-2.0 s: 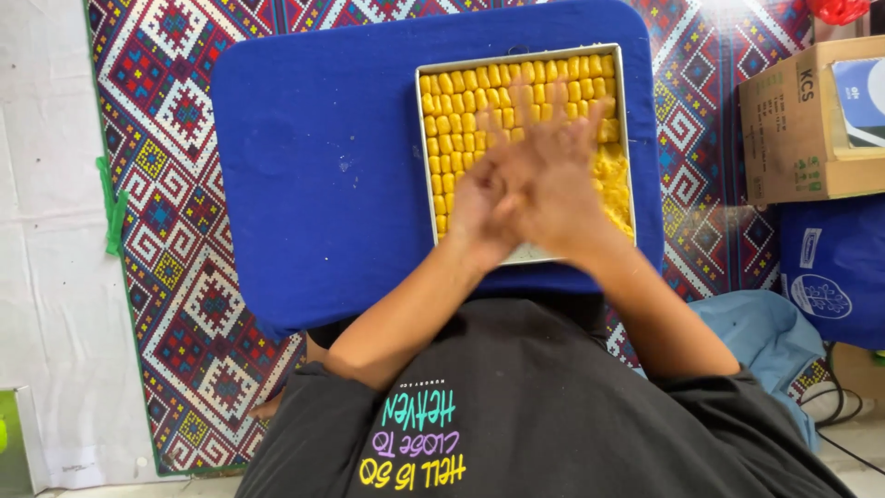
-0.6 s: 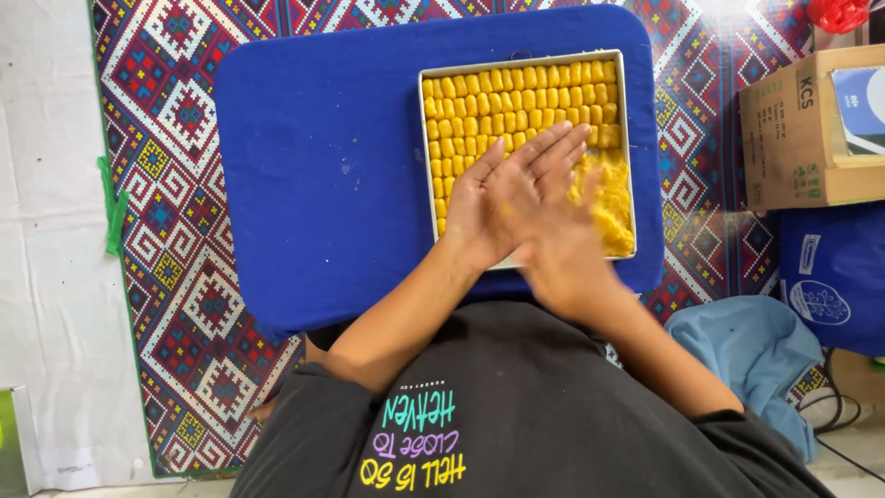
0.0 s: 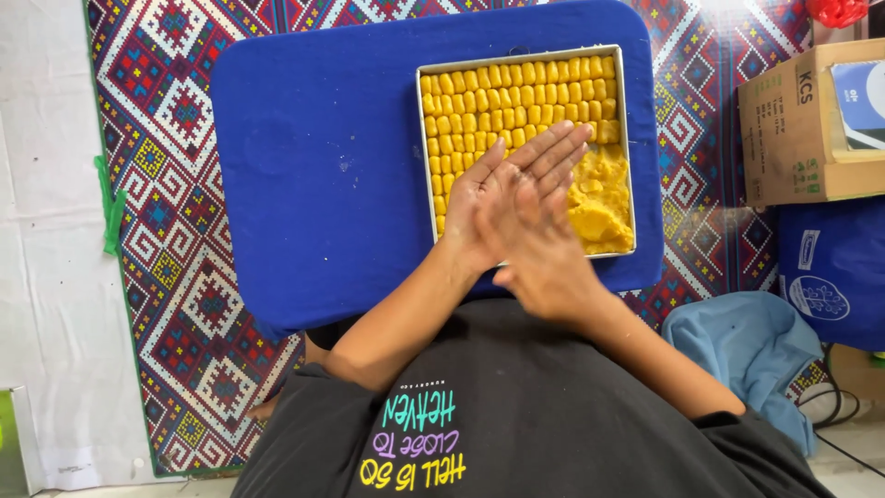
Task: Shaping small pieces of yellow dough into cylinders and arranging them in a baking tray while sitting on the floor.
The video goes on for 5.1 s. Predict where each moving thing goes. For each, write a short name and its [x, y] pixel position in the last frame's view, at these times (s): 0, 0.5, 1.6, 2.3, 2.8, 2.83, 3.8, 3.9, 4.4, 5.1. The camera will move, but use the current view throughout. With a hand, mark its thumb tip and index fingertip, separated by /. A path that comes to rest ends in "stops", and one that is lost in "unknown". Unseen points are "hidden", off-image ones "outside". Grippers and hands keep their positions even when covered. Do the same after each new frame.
small yellow dough piece: [508, 207] [515, 194] [505, 234] stops
left hand: [503, 145]/[567, 127] [488, 142]/[555, 123] [424, 149]/[451, 119] [432, 156]/[456, 129] [442, 159]/[466, 133] [442, 159]/[466, 134] [507, 147]/[552, 151] [516, 150]/[583, 147] [481, 159]/[526, 124] [478, 143]/[540, 114]
right hand: [502, 255]/[495, 197] [533, 230]/[528, 162] [499, 247]/[503, 220] [595, 206]/[594, 195] [586, 223]/[586, 207] [593, 219]/[589, 208] [490, 186]/[487, 97] [458, 257]/[436, 167] [469, 239]/[459, 146] [497, 248]/[482, 201]

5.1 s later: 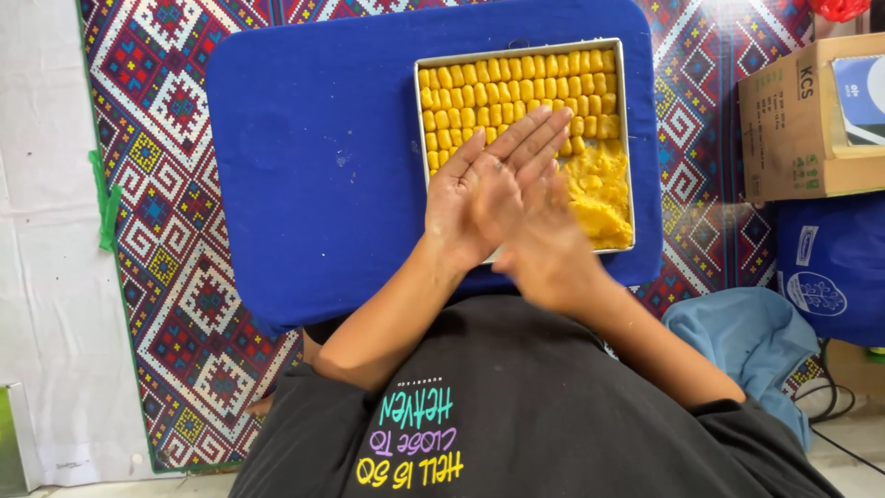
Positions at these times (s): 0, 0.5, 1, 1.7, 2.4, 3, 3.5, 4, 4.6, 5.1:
small yellow dough piece: hidden [483, 199] [494, 215] [491, 240] [487, 251] stops
small yellow dough piece: hidden hidden hidden hidden hidden [600, 186] hidden hidden [529, 214] hidden
left hand: [483, 137]/[546, 108] [487, 139]/[550, 112] [491, 140]/[554, 138] [394, 137]/[428, 95] [423, 140]/[453, 101] [475, 152]/[512, 122] [501, 161]/[526, 155] [520, 150]/[566, 140] [530, 143]/[597, 135] [501, 128]/[537, 98]
right hand: [501, 243]/[486, 195] [504, 243]/[493, 188] [500, 223]/[487, 193] [495, 248]/[491, 228] [578, 210]/[568, 191] [590, 187]/[581, 169] [483, 215]/[476, 139] [469, 249]/[476, 156] [563, 205]/[526, 112] [520, 200]/[489, 186]

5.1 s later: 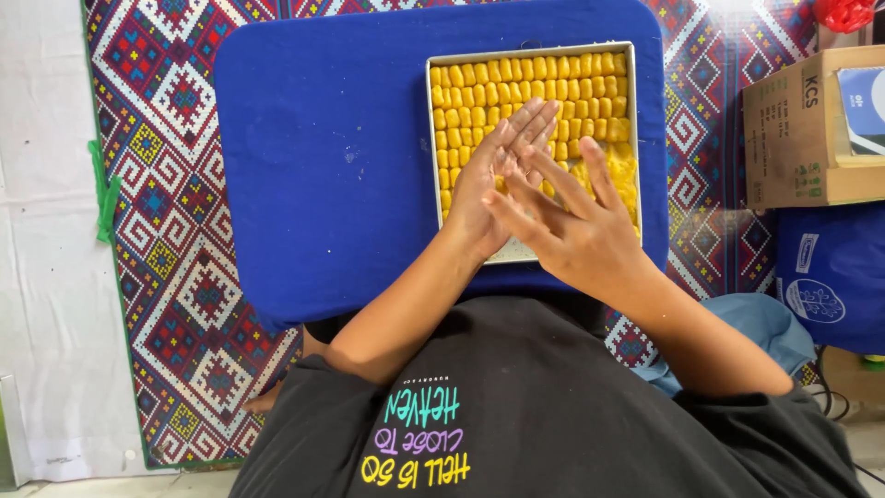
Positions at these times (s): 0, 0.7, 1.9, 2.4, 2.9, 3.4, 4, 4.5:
blue cloth-covered lap table: [442, 158] [442, 158] [442, 158] [442, 158] [442, 158] [442, 158] [426, 242] [419, 304]
small yellow dough piece: hidden hidden [543, 200] [501, 244] [503, 249] [649, 431] stops
left hand: [505, 131]/[541, 102] [488, 125]/[561, 105] [469, 129]/[530, 108] [367, 155]/[386, 121] [285, 180]/[282, 150] [252, 188]/[241, 164] [276, 258]/[240, 265] [240, 305]/[211, 306]
right hand: [522, 203]/[493, 188] [489, 250]/[476, 200] [520, 223]/[515, 185] [491, 252]/[494, 235] [505, 244]/[505, 242] [520, 240]/[535, 235] [560, 256]/[599, 216] [576, 297]/[601, 263]

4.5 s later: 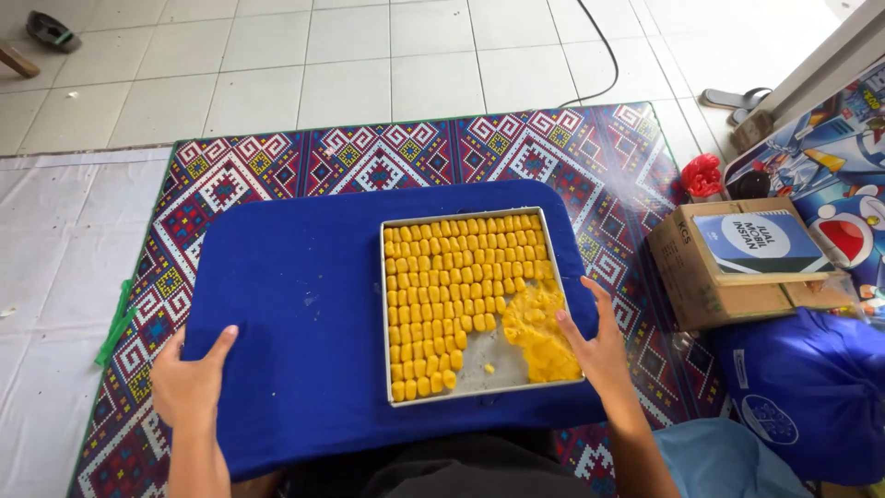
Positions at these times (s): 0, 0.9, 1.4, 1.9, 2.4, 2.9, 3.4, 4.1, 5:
blue cloth-covered lap table: [390, 318] [436, 343] [502, 296] [532, 287] [509, 337] [501, 339] [501, 303] [499, 320] [499, 320]
square metal baking tray of dough: [478, 302] [478, 302] [478, 302] [478, 302] [478, 302] [478, 302] [478, 302] [555, 253] [441, 289]
left hand: [231, 332]/[203, 333] [159, 362]/[163, 361] [219, 383]/[223, 381] [263, 372]/[264, 370] [324, 381]/[319, 389] [326, 373]/[325, 381] [298, 318]/[298, 327] [448, 300]/[441, 270] [342, 334]/[335, 302]
right hand: [558, 316]/[581, 283] [754, 329]/[729, 286] unknown

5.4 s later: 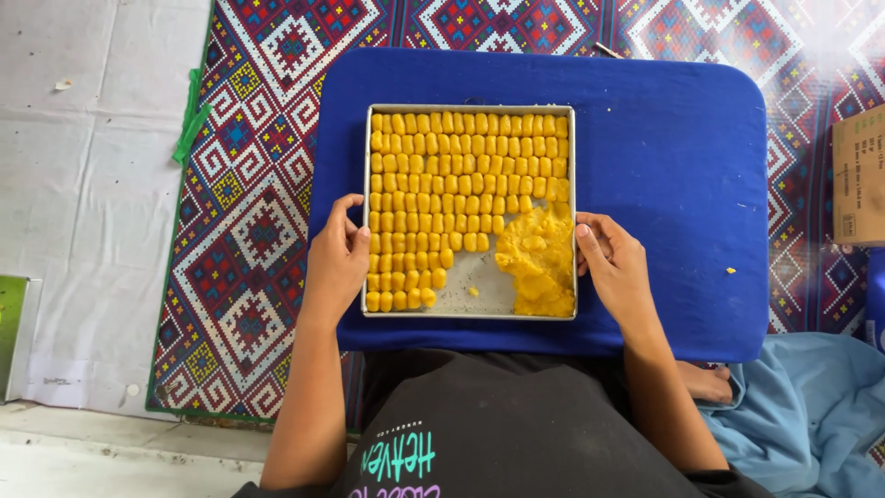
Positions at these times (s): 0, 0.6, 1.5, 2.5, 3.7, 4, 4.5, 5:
light blue cloth: [805, 412] [805, 412] [789, 412] [797, 404] [763, 403] [775, 397] [785, 407] [783, 416]
left hand: [362, 235]/[361, 205] [352, 204]/[336, 183] [351, 211]/[340, 188] [355, 212]/[344, 188] [347, 207]/[335, 183] [346, 205]/[334, 180] [350, 208]/[339, 185] [339, 202]/[329, 175]
right hand: [582, 227]/[574, 217] [668, 217]/[648, 230] [809, 423]/[820, 433] [748, 365]/[712, 360] [733, 383]/[739, 394] [661, 395]/[666, 366] [689, 366]/[684, 380] outside

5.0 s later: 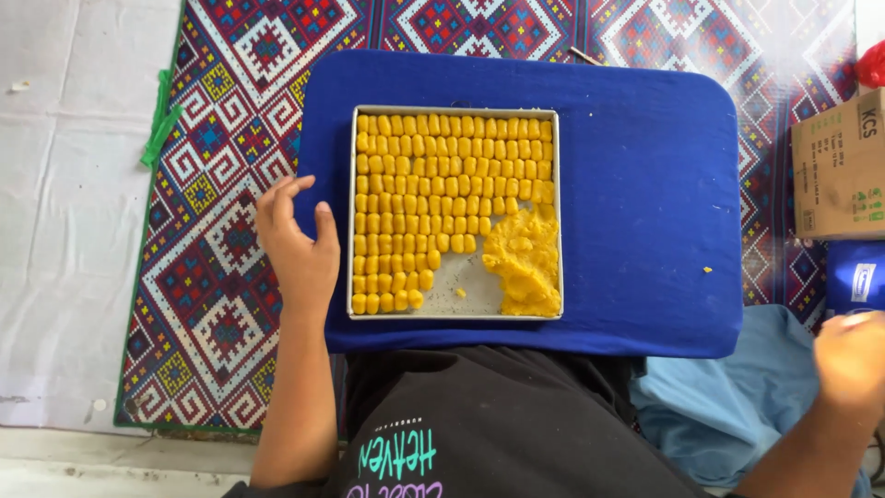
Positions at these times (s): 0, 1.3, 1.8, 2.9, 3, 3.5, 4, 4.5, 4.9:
small yellow dough piece: hidden hidden hidden [576, 223] [572, 216] [629, 176] [643, 200] [626, 194] hidden
left hand: [323, 211]/[312, 185] [434, 202]/[449, 172] [511, 156]/[579, 151] [535, 136]/[535, 120] [571, 123]/[637, 136] [626, 154]/[682, 129] [632, 206]/[647, 178] [621, 206]/[628, 148] [502, 76]/[620, 32]
right hand: [857, 318]/[859, 323] [563, 246]/[555, 233] [510, 227]/[506, 145] [576, 189]/[569, 71] [603, 204]/[575, 93] [622, 205]/[635, 159] [670, 218]/[685, 183] [647, 225]/[666, 180] [520, 241]/[501, 192]

